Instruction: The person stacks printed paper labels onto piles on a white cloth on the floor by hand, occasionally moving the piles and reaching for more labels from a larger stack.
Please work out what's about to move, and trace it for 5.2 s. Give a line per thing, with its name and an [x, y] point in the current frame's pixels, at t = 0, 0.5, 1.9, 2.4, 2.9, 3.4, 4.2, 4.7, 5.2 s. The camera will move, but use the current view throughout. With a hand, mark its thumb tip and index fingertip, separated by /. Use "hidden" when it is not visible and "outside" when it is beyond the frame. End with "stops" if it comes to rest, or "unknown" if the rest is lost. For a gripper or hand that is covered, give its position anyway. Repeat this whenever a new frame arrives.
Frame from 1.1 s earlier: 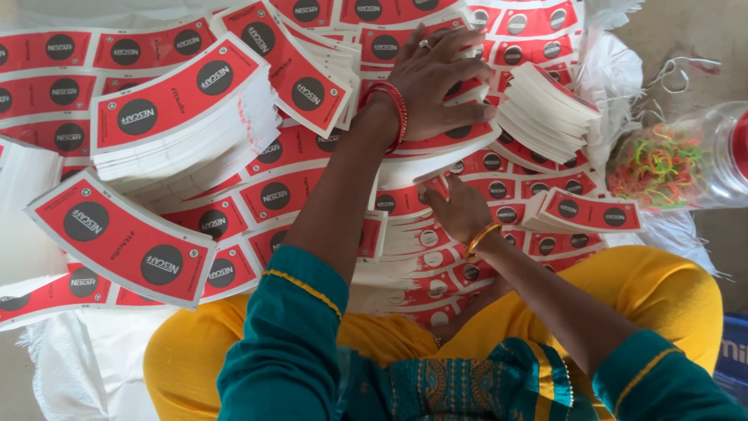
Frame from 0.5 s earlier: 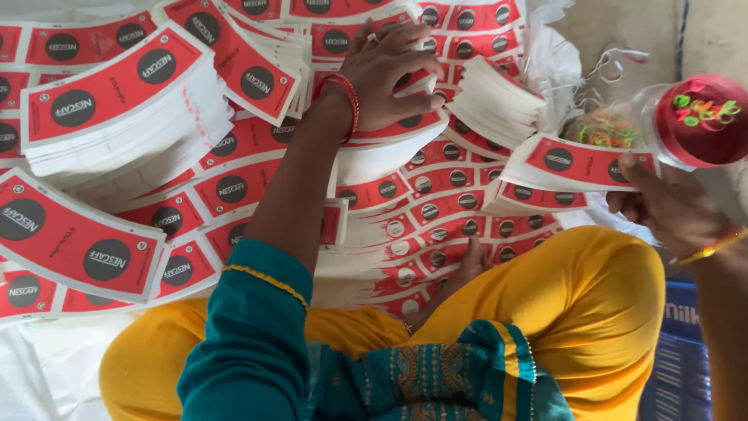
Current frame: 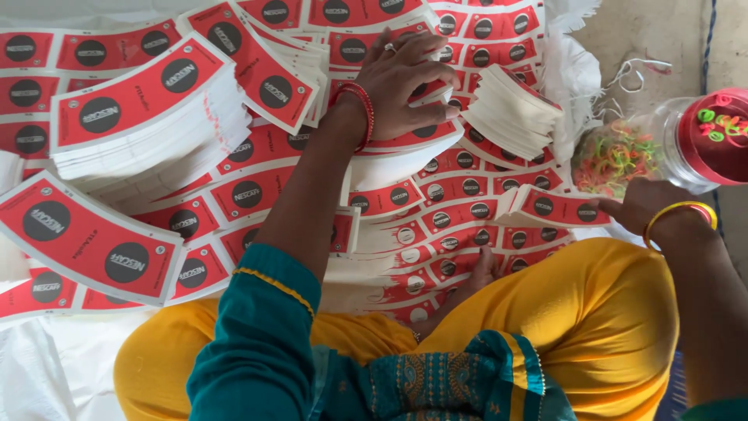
small red Nescafe label bundle: [381, 200] [381, 200] [516, 223] [572, 202] stops
small red Nescafe label bundle: hidden hidden [379, 202] [379, 202] [379, 202] [379, 202] [379, 202] [381, 201] [474, 204]
right hand: [583, 201]/[608, 212] [411, 202]/[424, 211] [577, 219]/[556, 230] [597, 202]/[610, 220] [412, 203]/[422, 205] [407, 190]/[415, 200] [407, 185]/[412, 198] [397, 186]/[406, 199] [513, 207]/[507, 210]

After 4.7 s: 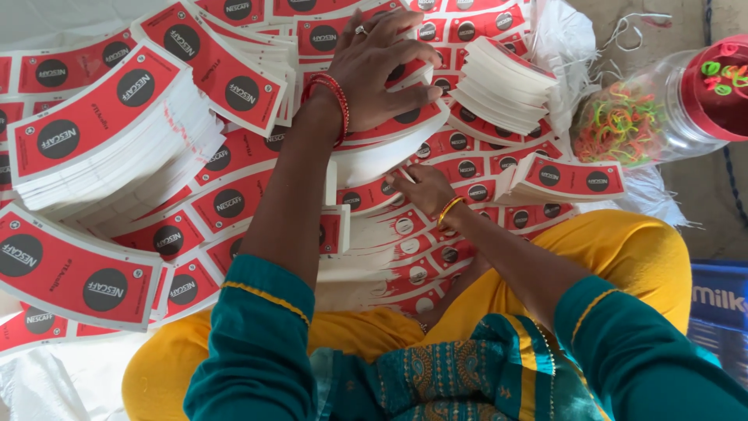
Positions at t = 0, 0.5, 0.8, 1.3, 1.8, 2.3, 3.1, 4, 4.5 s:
small red Nescafe label bundle: [370, 195] [463, 192] [593, 168] [613, 174] stops
left hand: [433, 98]/[430, 65] [430, 99]/[426, 65] [432, 98]/[433, 62] [424, 84]/[433, 37] [369, 320]/[351, 266] [270, 412]/[251, 391] outside [448, 79]/[439, 12] [451, 40]/outside
right hand: [386, 178]/[397, 190] [505, 191]/[500, 194] [641, 170]/[641, 191] [679, 202]/[680, 184] [555, 348]/[574, 321] [628, 302]/[661, 275] [482, 222]/[491, 209] [439, 125]/[450, 99] [444, 96]/[448, 91]

